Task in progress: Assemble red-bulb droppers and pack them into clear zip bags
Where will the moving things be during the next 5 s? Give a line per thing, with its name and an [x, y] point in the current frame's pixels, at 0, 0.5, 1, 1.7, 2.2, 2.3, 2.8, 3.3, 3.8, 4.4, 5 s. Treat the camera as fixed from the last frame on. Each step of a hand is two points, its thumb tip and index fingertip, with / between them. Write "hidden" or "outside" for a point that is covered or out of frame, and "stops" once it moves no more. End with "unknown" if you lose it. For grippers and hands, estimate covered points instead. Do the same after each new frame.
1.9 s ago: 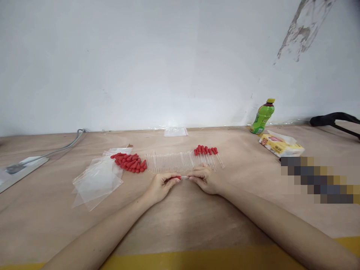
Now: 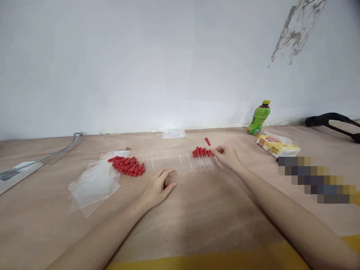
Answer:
red rubber bulb: [208, 141] [210, 150] stops
clear glass dropper tube: [214, 152] [215, 160] [214, 160] [214, 160] hidden hidden hidden hidden hidden hidden hidden
red rubber bulb: [141, 167] [141, 167] [141, 167] [141, 167] [141, 167] [141, 167] [141, 167] [155, 166] [169, 166] [175, 176] [177, 182]
clear glass dropper tube: hidden hidden hidden hidden hidden hidden [213, 165] [200, 164] [193, 170] [188, 177] [188, 179]
left hand: [173, 182]/[176, 171] [175, 183]/[178, 175] [175, 184]/[178, 177] [175, 184]/[178, 179] [175, 184]/[178, 180] [175, 184]/[178, 180] [164, 171]/[163, 170] [144, 163]/[139, 165] [166, 166]/[166, 168] [179, 178]/[181, 177] [182, 184]/[183, 182]
right hand: [211, 152]/[212, 155] [214, 157]/[217, 162] [215, 157]/[218, 158] [214, 157]/[218, 162] [212, 162]/[213, 164] [211, 163]/[213, 166] [212, 160]/[214, 166] [199, 168]/[196, 164] [198, 173]/[193, 172] [191, 180]/[187, 178] [195, 179]/[189, 178]

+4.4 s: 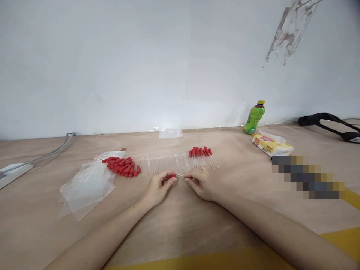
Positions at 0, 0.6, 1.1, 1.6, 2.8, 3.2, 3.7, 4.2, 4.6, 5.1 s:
red rubber bulb: [171, 176] [173, 182] [172, 184] [172, 186] [208, 149] stops
clear glass dropper tube: [184, 177] [185, 179] [184, 182] [184, 185] [214, 159] hidden hidden hidden hidden hidden
left hand: [176, 179]/[177, 177] [178, 184]/[179, 183] [178, 186]/[178, 186] [178, 188]/[179, 188] [175, 185]/[177, 180] [175, 185]/[177, 181] [175, 185]/[177, 181] [175, 185]/[177, 181] [174, 184]/[176, 181] [157, 168]/[155, 170]
right hand: [187, 180]/[183, 179] [191, 179]/[185, 178] [191, 181]/[189, 183] [187, 184]/[185, 187] [213, 155]/[215, 158] [203, 155]/[208, 158] [206, 154]/[208, 157] [204, 161]/[205, 164] [203, 161]/[204, 162] [203, 157]/[205, 162]

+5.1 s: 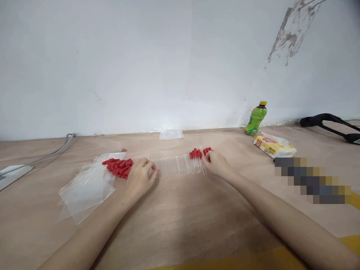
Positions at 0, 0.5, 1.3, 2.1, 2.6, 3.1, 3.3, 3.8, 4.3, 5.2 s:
red rubber bulb: hidden hidden [176, 180] [175, 189] [173, 186] [173, 188] [172, 189] [208, 141] [206, 149] [206, 149]
clear glass dropper tube: [203, 157] [199, 169] [187, 177] [187, 185] [185, 184] [185, 187] [185, 188] [214, 152] [212, 160] hidden
left hand: [158, 170]/[156, 172] [142, 167]/[135, 167] [176, 182]/[179, 183] [179, 189]/[182, 193] [178, 188]/[179, 186] [178, 190]/[180, 189] [178, 190]/[180, 188] [174, 188]/[177, 182] [175, 189]/[177, 185] [175, 189]/[178, 185]
right hand: [204, 159]/[206, 164] [200, 172]/[197, 171] [195, 181]/[191, 178] [193, 186]/[186, 186] [193, 185]/[191, 187] [188, 186]/[187, 192] [187, 187]/[186, 192] [211, 151]/[214, 156] [209, 156]/[214, 160] [202, 166]/[204, 167]

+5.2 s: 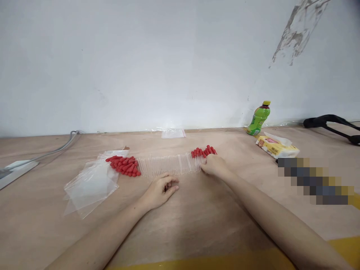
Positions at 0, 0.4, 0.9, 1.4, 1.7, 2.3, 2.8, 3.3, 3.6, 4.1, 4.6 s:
red rubber bulb: hidden hidden hidden hidden hidden [128, 164] [176, 186] [176, 180] [177, 179] [178, 185] [176, 184]
clear glass dropper tube: hidden [207, 155] [199, 168] [198, 174] [197, 174] [196, 174] [198, 171] [189, 179] [189, 179] [189, 184] [189, 183]
left hand: [177, 187]/[180, 183] [177, 185]/[178, 183] [135, 157]/[130, 159] [129, 169]/[123, 169] [129, 170]/[126, 168] [134, 170]/[130, 170] [174, 186]/[175, 185] [180, 182]/[181, 181] [180, 180]/[180, 181] [182, 185]/[183, 186] [181, 188]/[183, 185]
right hand: [205, 165]/[206, 166] [208, 157]/[211, 163] [203, 173]/[198, 169] [203, 178]/[198, 177] [202, 178]/[198, 178] [202, 178]/[198, 177] [203, 175]/[199, 174] [195, 183]/[189, 182] [194, 183]/[189, 182] [194, 185]/[188, 185] [196, 184]/[192, 183]

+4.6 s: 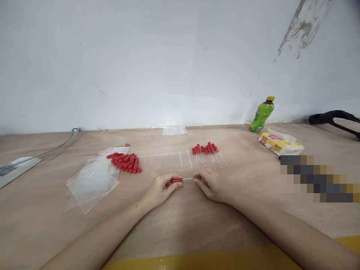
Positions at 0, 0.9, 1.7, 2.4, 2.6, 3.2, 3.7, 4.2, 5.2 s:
red rubber bulb: [177, 181] [179, 183] [214, 146] stops
clear glass dropper tube: [189, 179] [191, 182] [220, 156] hidden hidden hidden hidden hidden hidden
red rubber bulb: hidden hidden hidden hidden hidden hidden [151, 160] [172, 179] [176, 179]
clear glass dropper tube: hidden hidden hidden hidden [202, 155] [196, 168] [196, 168] [193, 170] [187, 178]
left hand: [182, 184]/[183, 181] [182, 187]/[183, 178] [181, 186]/[182, 180] [181, 186]/[182, 180] [181, 187]/[182, 181] [141, 162]/[136, 164] [149, 165]/[147, 167] [175, 179]/[174, 177] [180, 180]/[182, 182]
right hand: [197, 181]/[192, 180] [195, 179]/[195, 182] [216, 151]/[220, 154] [204, 157]/[204, 157] [203, 155]/[204, 157] [199, 173]/[194, 168] [200, 171]/[197, 171] [199, 173]/[194, 172] [193, 180]/[187, 179]

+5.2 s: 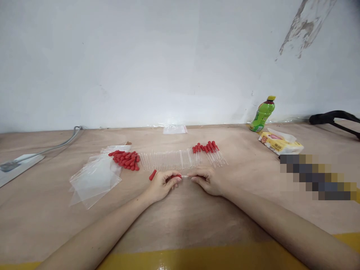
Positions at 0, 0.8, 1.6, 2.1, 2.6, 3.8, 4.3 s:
red rubber bulb: [176, 176] [176, 179] [208, 138] [205, 145] stops
clear glass dropper tube: [187, 176] [188, 178] [214, 148] hidden hidden hidden hidden
red rubber bulb: [152, 175] [152, 175] [155, 172] [158, 171] [165, 176] [170, 173] [172, 175]
clear glass dropper tube: hidden hidden hidden hidden hidden [201, 154] [188, 171]
left hand: [181, 178]/[182, 180] [182, 181]/[182, 182] [160, 172]/[152, 170] [159, 173]/[155, 174] [167, 175]/[164, 177] [172, 173]/[176, 172] [177, 176]/[177, 175]
right hand: [193, 178]/[187, 177] [192, 178]/[191, 182] [211, 146]/[214, 151] [204, 151]/[208, 156] [203, 152]/[204, 154] [202, 155]/[204, 157] [195, 174]/[187, 173]

